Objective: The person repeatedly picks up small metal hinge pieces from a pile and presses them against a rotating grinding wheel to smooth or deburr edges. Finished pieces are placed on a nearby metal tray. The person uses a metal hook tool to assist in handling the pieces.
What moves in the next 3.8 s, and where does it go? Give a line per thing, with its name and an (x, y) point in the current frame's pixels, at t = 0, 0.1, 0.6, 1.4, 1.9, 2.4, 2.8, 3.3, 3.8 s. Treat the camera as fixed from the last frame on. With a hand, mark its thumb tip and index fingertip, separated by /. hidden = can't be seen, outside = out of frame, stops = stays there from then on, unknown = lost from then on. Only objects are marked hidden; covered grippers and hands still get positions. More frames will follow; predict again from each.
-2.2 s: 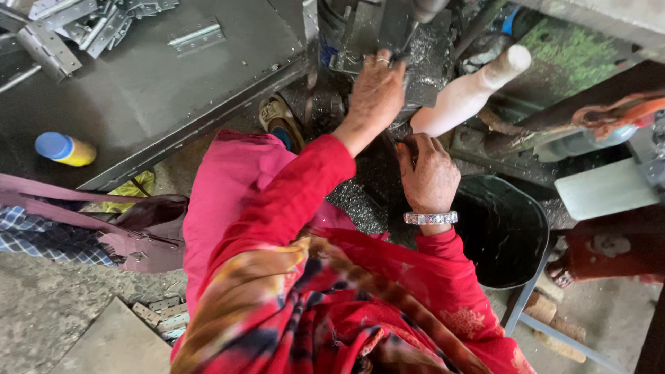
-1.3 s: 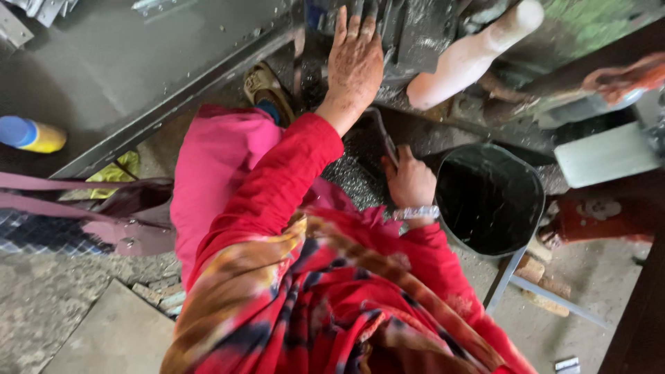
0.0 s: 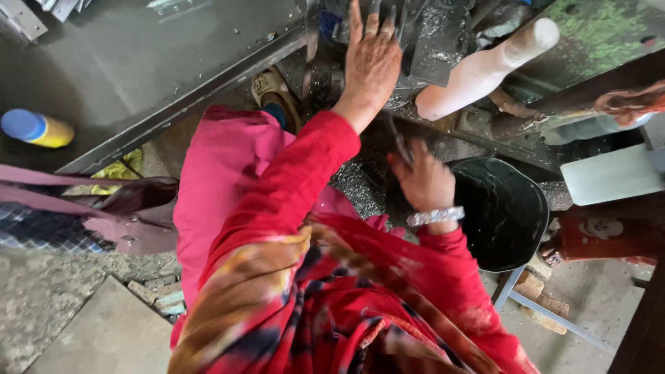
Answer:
bent metal lever handle: (399, 140) (402, 143) (397, 141) (386, 119) (389, 112) (394, 121) (395, 121) (397, 118) (405, 132)
steel hinge: hidden hidden hidden outside outside outside outside outside (410, 18)
steel hinge: (179, 4) (179, 4) (179, 3) (179, 1) (211, 12) (217, 29) (207, 28) (276, 15) (398, 51)
left hand: (393, 46)/(389, 35) (399, 37)/(397, 14) (390, 33)/(387, 23) (195, 24)/outside (218, 25)/outside (230, 49)/(200, 0) (214, 53)/(192, 9) (272, 3)/outside (388, 86)/(382, 60)
right hand: (394, 159)/(416, 152) (395, 158)/(416, 152) (390, 158)/(408, 149) (407, 130)/(415, 126) (412, 125)/(420, 117) (411, 132)/(422, 122) (412, 131)/(422, 125) (414, 131)/(425, 128) (401, 148)/(421, 135)

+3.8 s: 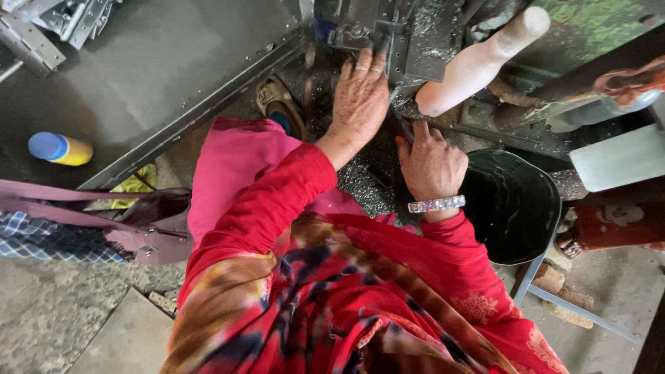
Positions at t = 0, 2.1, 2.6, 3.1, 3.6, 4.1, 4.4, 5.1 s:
bent metal lever handle: (402, 125) (397, 145) (396, 118) (398, 122) (399, 128) (399, 141) (398, 154) (400, 144)
steel hinge: (389, 47) hidden (410, 33) (397, 61) (388, 28) (393, 43) (391, 40) (396, 34)
right hand: (399, 141)/(418, 126) (392, 159)/(411, 145) (412, 110)/(422, 103) (409, 114)/(422, 111) (399, 146)/(418, 133) (392, 161)/(413, 150) (388, 171)/(408, 165) (394, 165)/(413, 156)

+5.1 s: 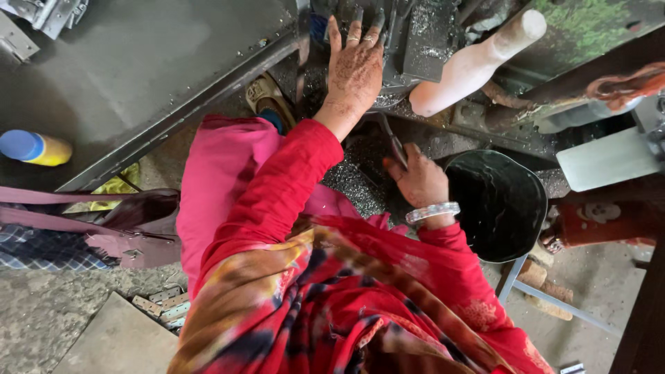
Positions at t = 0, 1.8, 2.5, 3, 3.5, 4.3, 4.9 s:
bent metal lever handle: (393, 140) (382, 143) (368, 108) (384, 104) (366, 101) (379, 111) (377, 110)
steel hinge: hidden hidden hidden hidden hidden (173, 18) (230, 15)
right hand: (387, 162)/(405, 153) (378, 162)/(394, 158) (396, 107)/(400, 109) (427, 92)/(429, 95) (407, 95)/(408, 93) (416, 106)/(417, 103) (414, 112)/(414, 109)

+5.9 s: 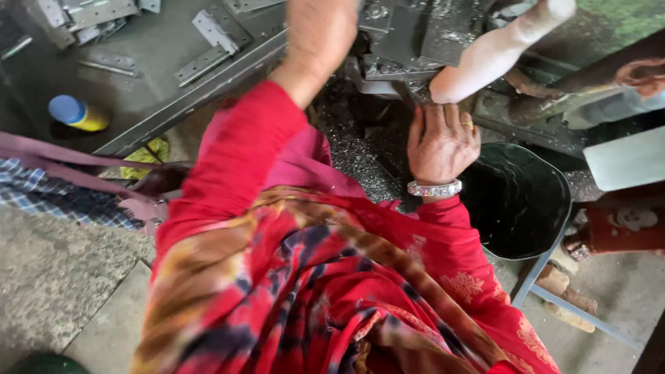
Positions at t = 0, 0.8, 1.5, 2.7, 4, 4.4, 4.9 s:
bent metal lever handle: (406, 97) (411, 113) (405, 136) (411, 137) (406, 132) (412, 104) (418, 104)
steel hinge: (279, 36) (410, 36) (412, 16) hidden hidden (404, 46) (415, 58)
left hand: (360, 16)/(367, 7) (402, 62)/(394, 49) (406, 47)/(399, 31) (400, 43)/(403, 25) (411, 8)/outside (389, 63)/(393, 46) (416, 56)/(412, 27)
right hand: (421, 109)/(429, 105) (405, 129)/(426, 108) (398, 153)/(418, 147) (400, 151)/(419, 146) (399, 147)/(419, 137) (421, 108)/(433, 99) (425, 111)/(438, 107)

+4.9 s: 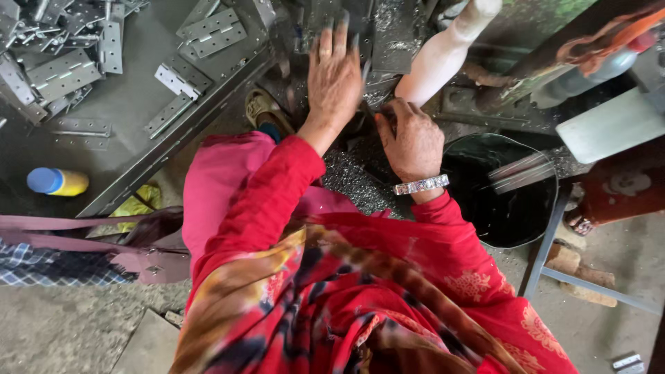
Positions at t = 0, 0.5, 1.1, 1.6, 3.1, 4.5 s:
bent metal lever handle: (371, 112) (369, 117) (371, 132) (373, 138) (374, 147) (347, 104)
steel hinge: (365, 69) (356, 28) (354, 37) (358, 55) hidden hidden
steel hinge: (215, 33) (215, 33) (215, 33) (215, 33) (215, 33) (202, 21)
left hand: (365, 66)/(355, 41) (355, 44)/(347, 31) (353, 67)/(344, 51) (354, 67)/(344, 52) (354, 44)/(349, 25) (206, 38)/(181, 10)
right hand: (379, 117)/(391, 111) (376, 128)/(392, 116) (369, 150)/(387, 141) (370, 160)/(391, 152) (371, 164)/(389, 155) (367, 101)/(376, 91)

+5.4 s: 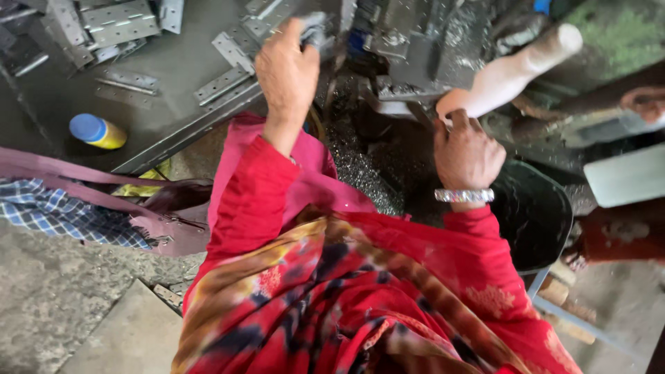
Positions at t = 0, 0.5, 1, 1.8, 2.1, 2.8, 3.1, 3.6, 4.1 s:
bent metal lever handle: (421, 116) (437, 125) (428, 137) (421, 152) (421, 146) (421, 149) (419, 153) (420, 155) (423, 149)
steel hinge: (315, 31) (429, 55) (430, 45) (428, 40) (428, 49) (428, 53) (430, 40) (431, 45) (432, 52)
left hand: (313, 39)/(311, 23) (423, 101)/(427, 73) (416, 69)/(412, 58) (416, 64)/(410, 54) (417, 66)/(415, 48) (413, 71)/(416, 53) (414, 59)/(417, 38) (414, 69)/(414, 51) (416, 72)/(416, 55)
right hand: (438, 122)/(455, 121) (434, 131)/(452, 130) (426, 156)/(446, 146) (412, 170)/(430, 168) (413, 162)/(434, 158) (413, 168)/(431, 162) (411, 171)/(428, 168) (413, 168)/(431, 167) (414, 166)/(434, 164)

